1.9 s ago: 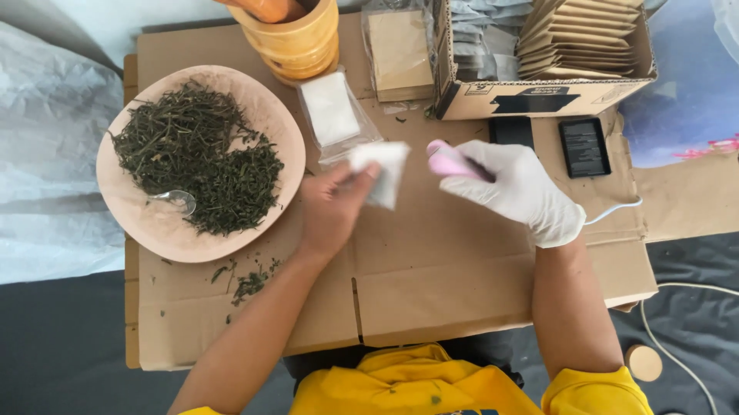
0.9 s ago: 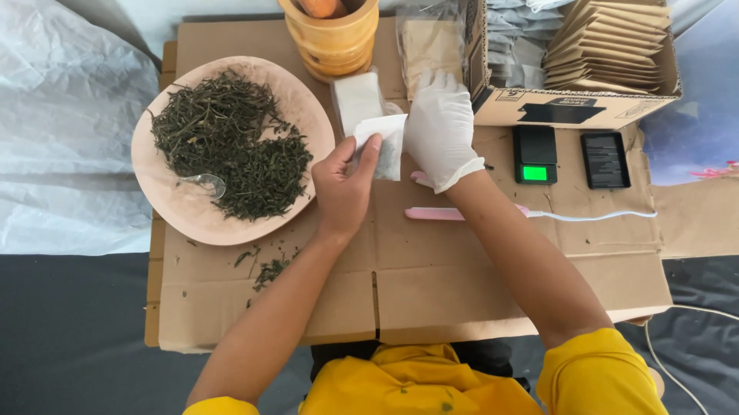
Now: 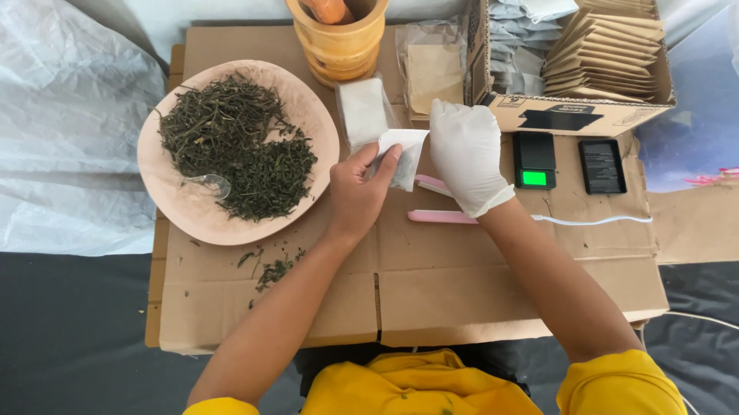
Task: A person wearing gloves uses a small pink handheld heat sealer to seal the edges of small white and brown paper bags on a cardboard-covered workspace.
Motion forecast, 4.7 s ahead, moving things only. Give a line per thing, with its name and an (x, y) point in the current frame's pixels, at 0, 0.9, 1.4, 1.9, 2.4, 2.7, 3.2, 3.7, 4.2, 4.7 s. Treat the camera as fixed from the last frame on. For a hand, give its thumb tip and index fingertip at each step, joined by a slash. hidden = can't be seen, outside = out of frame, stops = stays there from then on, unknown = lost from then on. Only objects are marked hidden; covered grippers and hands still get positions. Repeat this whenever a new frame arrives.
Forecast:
filled white tea bag: (403, 157) hidden hidden (441, 124) stops
brown paper pouch: (435, 77) (402, 138) (382, 151) (375, 151) (393, 162) (393, 152) (366, 145) (427, 182) (418, 168) (418, 166)
left hand: (392, 152)/(395, 164) (416, 176)/(423, 137) (369, 153)/(355, 86) (398, 170)/(347, 96) (422, 189)/(366, 106) (390, 164)/(354, 97) (455, 196)/(449, 133) (443, 187)/(439, 136) (424, 165)/(430, 162) (427, 167)/(421, 167)
right hand: (453, 125)/(448, 130) (445, 183)/(425, 167) (459, 187)/(446, 167) (420, 170)/(409, 159) (422, 175)/(418, 172) (430, 170)/(433, 175) (427, 174)/(429, 168) (437, 181)/(437, 171) (452, 166)/(444, 159) (442, 179)/(451, 158)

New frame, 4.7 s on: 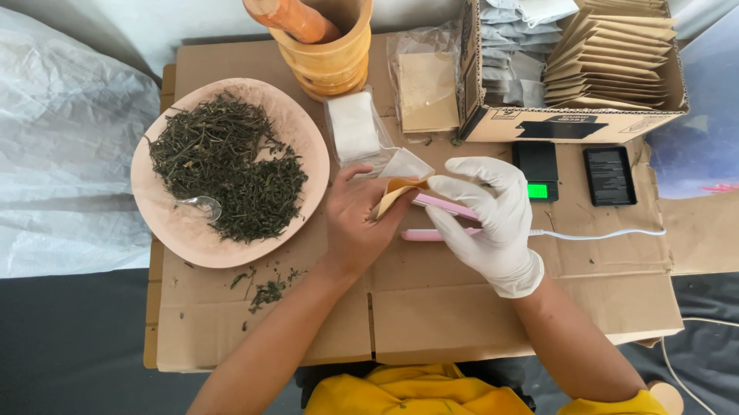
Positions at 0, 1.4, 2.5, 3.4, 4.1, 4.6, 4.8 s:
brown paper pouch: (397, 194) (402, 218) (407, 214) (403, 204) (401, 187) (406, 183) (393, 178)
left hand: (413, 188)/(406, 189) (414, 230)/(437, 192) (363, 217)/(409, 175) (367, 218)/(401, 161) (333, 175)/(372, 146) (348, 172)/(378, 130) (341, 172)/(338, 121)
right hand: (428, 201)/(435, 181) (411, 225)/(424, 223) (419, 232)/(440, 229) (403, 237)/(428, 230) (428, 225)/(469, 137) (404, 226)/(453, 237) (397, 235)/(440, 246)

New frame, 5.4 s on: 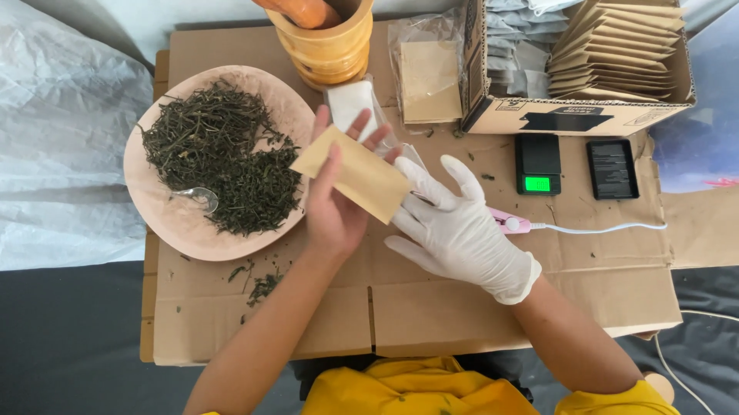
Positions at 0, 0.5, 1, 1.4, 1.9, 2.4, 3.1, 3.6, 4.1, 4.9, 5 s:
filled white tea bag: (410, 156) (410, 156) (410, 156) (410, 156) (410, 156) (410, 156) (410, 156) (410, 156) (410, 156) (461, 135) (466, 134)
brown paper pouch: (352, 174) (351, 178) (368, 186) (371, 188) (372, 188) (365, 183) (374, 166) (392, 194) (359, 171) (388, 192) (390, 189)
left hand: (337, 149)/(326, 106) (351, 177)/(330, 114) (382, 183)/(363, 133) (386, 176)/(363, 129) (347, 153)/(361, 129) (324, 138)/(350, 119) (324, 135)/(312, 94) (395, 188)/(439, 162) (366, 176)/(355, 136) (401, 192)/(387, 133) (405, 188)/(385, 132)
right hand: (389, 230)/(382, 197) (371, 254)/(359, 207) (375, 257)/(372, 209) (369, 261)/(373, 210) (366, 258)/(377, 213) (376, 245)/(384, 216) (389, 226)/(409, 219) (407, 219)/(414, 217) (415, 167)/(424, 134) (478, 139)/(501, 85) (477, 149)/(512, 89)

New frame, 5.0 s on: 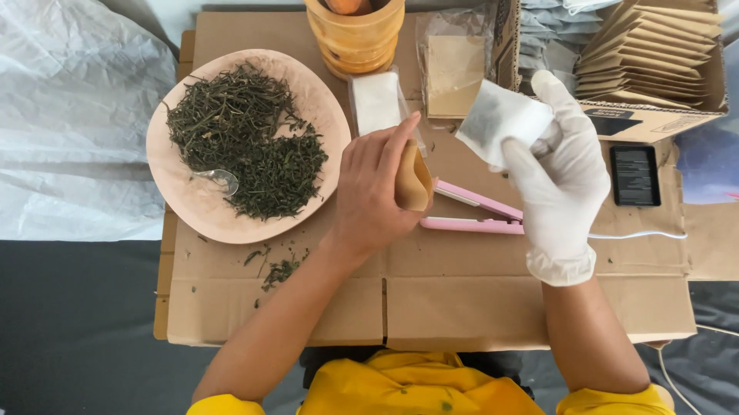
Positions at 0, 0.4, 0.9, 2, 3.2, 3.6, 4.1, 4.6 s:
filled white tea bag: (503, 124) (459, 157) (436, 174) (450, 174) (450, 174) (434, 165) hidden hidden
brown paper pouch: (413, 180) (405, 175) (396, 172) (413, 175) (419, 179) (415, 175) (425, 181) (431, 184)
left hand: (427, 180)/(413, 121) (427, 179)/(405, 116) (390, 175)/(396, 111) (429, 175)/(425, 122) (426, 190)/(431, 128) (427, 181)/(416, 114) (437, 193)/(435, 132) (444, 199)/(440, 134)
right hand: (505, 143)/(545, 83) (471, 183)/(501, 119) (449, 199)/(454, 136) (439, 182)/(437, 144) (435, 177)/(445, 179) (440, 176)/(435, 169) (447, 183)/(450, 211) (451, 179)/(442, 181)

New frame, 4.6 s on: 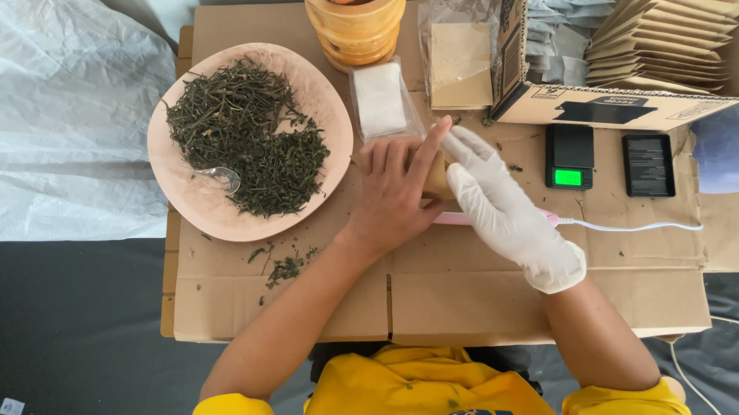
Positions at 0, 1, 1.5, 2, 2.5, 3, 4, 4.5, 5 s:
brown paper pouch: (434, 178) (411, 188) (427, 190) (430, 191) (431, 194) (440, 204) (442, 225) (441, 232) (442, 237)
left hand: (448, 193)/(443, 126) (457, 204)/(392, 124) (425, 168)/(422, 176) (419, 158)/(423, 163) (420, 157)/(423, 151) (432, 171)/(435, 159) (428, 186)/(431, 166) (427, 187)/(431, 167) (421, 187)/(429, 174)
right hand: (455, 172)/(445, 175) (419, 205)/(446, 161) (465, 167)/(461, 160) (456, 161)/(459, 152) (448, 167)/(455, 154) (455, 171)/(458, 158) (449, 181)/(452, 156) (456, 190)/(456, 168) (455, 190)/(456, 171)

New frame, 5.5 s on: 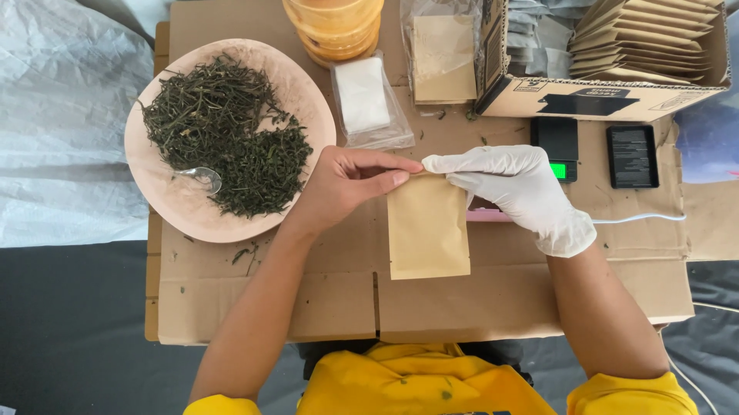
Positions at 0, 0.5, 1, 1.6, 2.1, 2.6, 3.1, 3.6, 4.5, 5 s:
brown paper pouch: (428, 226) (427, 209) (426, 213) (421, 212) (417, 214) (419, 210) (409, 221) (421, 218) stops
left hand: (408, 177)/(417, 161) (411, 181)/(426, 132) (409, 179)/(425, 130) (403, 176)/(420, 126) (399, 177)/(419, 134) (403, 170)/(420, 147) (418, 181)/(426, 173) (403, 175)/(406, 170) (412, 180)/(414, 180) (405, 177)/(408, 180)
right hand: (442, 178)/(442, 165) (427, 178)/(426, 154) (431, 178)/(429, 165) (434, 176)/(431, 163) (438, 176)/(435, 167) (443, 178)/(443, 172) (432, 183)/(431, 177) (446, 176)/(446, 171) (447, 183)/(447, 175) (460, 183)/(462, 181)

